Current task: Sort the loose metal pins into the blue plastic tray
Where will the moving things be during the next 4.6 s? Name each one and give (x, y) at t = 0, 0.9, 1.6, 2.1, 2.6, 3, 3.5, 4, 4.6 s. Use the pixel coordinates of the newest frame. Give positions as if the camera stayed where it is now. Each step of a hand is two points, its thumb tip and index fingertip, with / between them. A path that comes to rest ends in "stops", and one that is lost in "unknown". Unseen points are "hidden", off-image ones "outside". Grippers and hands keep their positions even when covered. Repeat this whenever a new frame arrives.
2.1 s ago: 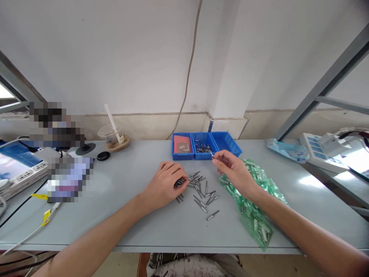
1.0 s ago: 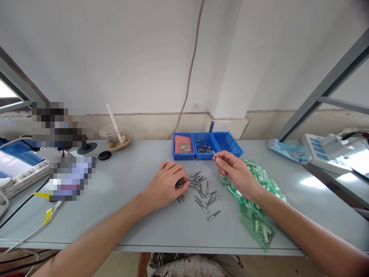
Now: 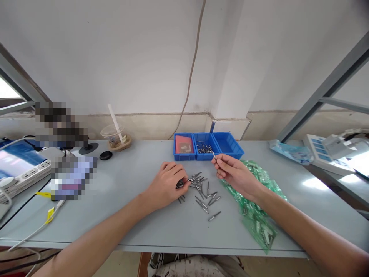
left hand: (188, 180)/(185, 184) (188, 180)/(185, 184) (189, 180)/(185, 183) (189, 180)/(185, 183) (187, 176)/(185, 178) (187, 179)/(187, 175) (191, 183)/(189, 175) (197, 199)/(200, 177) (198, 212)/(203, 177)
right hand: (218, 158)/(213, 163) (216, 156)/(218, 165) (216, 153)/(212, 157) (202, 183)/(202, 178) (204, 178)/(204, 181) (205, 176)/(204, 179) (205, 174)/(205, 177) (210, 169)/(211, 173) (213, 164)/(209, 165)

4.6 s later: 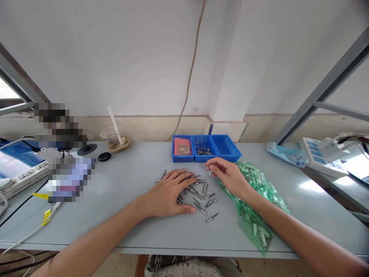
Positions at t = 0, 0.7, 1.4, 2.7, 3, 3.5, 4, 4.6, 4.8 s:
metal pin: (209, 170) (208, 166) (210, 166) (207, 163) (207, 163) (210, 159) (209, 159) (207, 162) (206, 162)
left hand: (196, 214)/(200, 179) (195, 203)/(192, 174) (197, 212)/(196, 178) (197, 221)/(202, 183) (193, 218)/(200, 181) (199, 226)/(205, 186) (197, 219)/(202, 183) (197, 217)/(200, 182) (197, 216)/(202, 182)

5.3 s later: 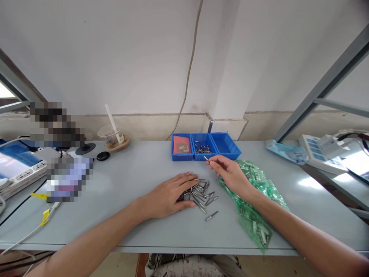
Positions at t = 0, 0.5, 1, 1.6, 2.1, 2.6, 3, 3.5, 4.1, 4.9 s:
left hand: (196, 207)/(202, 183) (194, 202)/(203, 183) (191, 196)/(203, 183) (191, 195)/(203, 183) (189, 193)/(203, 183) (194, 203)/(202, 183) (191, 196)/(202, 183) (191, 194)/(201, 183) (192, 196)/(200, 182) (192, 198)/(202, 183)

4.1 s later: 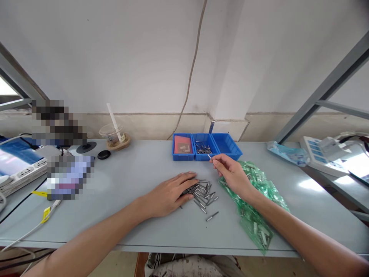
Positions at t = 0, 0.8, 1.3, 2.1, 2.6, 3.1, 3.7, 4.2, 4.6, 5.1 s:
left hand: (193, 196)/(201, 182) (193, 199)/(203, 183) (194, 208)/(203, 182) (193, 200)/(204, 183) (192, 195)/(202, 183) stops

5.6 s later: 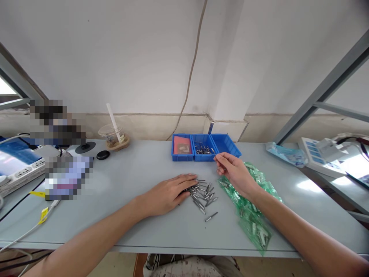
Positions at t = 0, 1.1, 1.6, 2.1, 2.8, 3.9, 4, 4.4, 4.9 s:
left hand: (190, 194)/(201, 184) (190, 194)/(201, 184) (190, 194)/(200, 185) (190, 194)/(200, 184) (193, 203)/(200, 182) stops
right hand: (218, 154)/(216, 162) (210, 165)/(209, 164) (217, 221)/(212, 195) (202, 200)/(207, 187) (203, 184)/(205, 187) (206, 171)/(207, 175) (207, 170)/(207, 175) (209, 167)/(209, 171) (207, 169)/(210, 173)

